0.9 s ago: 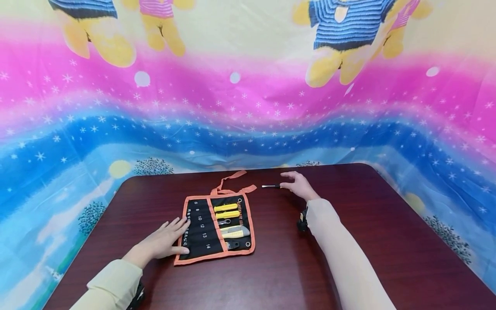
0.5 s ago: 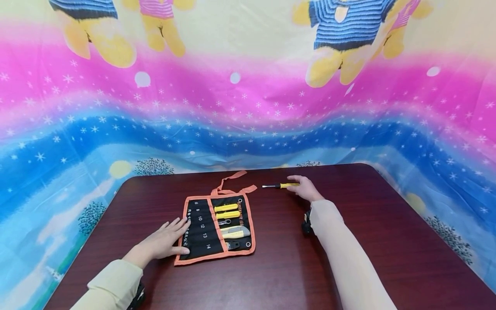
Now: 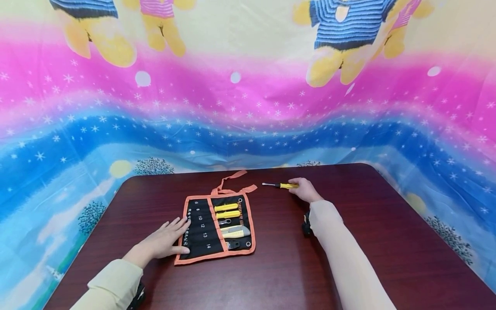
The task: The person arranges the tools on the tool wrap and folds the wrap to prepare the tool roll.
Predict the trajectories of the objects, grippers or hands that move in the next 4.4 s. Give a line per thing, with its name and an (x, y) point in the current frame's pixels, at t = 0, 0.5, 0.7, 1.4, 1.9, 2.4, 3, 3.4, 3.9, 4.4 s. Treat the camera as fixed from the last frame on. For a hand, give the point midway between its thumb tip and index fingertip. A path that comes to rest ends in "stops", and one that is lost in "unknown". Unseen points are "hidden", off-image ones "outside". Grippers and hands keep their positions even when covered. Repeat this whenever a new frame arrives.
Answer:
yellow and black screwdriver: (281, 185) (282, 188) (281, 187) (267, 178) (255, 180) (240, 188) (233, 195) (230, 198) (222, 200) (220, 200)
right hand: (292, 186) (293, 189) (293, 189) (279, 179) (266, 181) (251, 187) (244, 194) (240, 197) (234, 198) (231, 199)

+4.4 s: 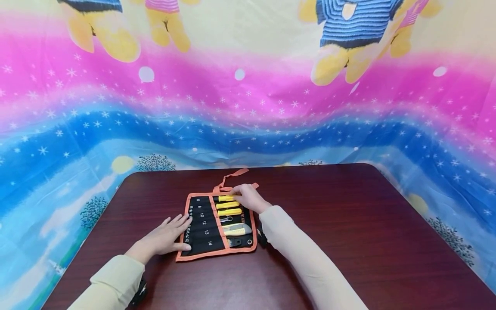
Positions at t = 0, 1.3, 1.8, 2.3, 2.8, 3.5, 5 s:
right hand: (233, 197) (235, 203) (242, 240) (244, 237) (249, 227) (250, 206) unknown

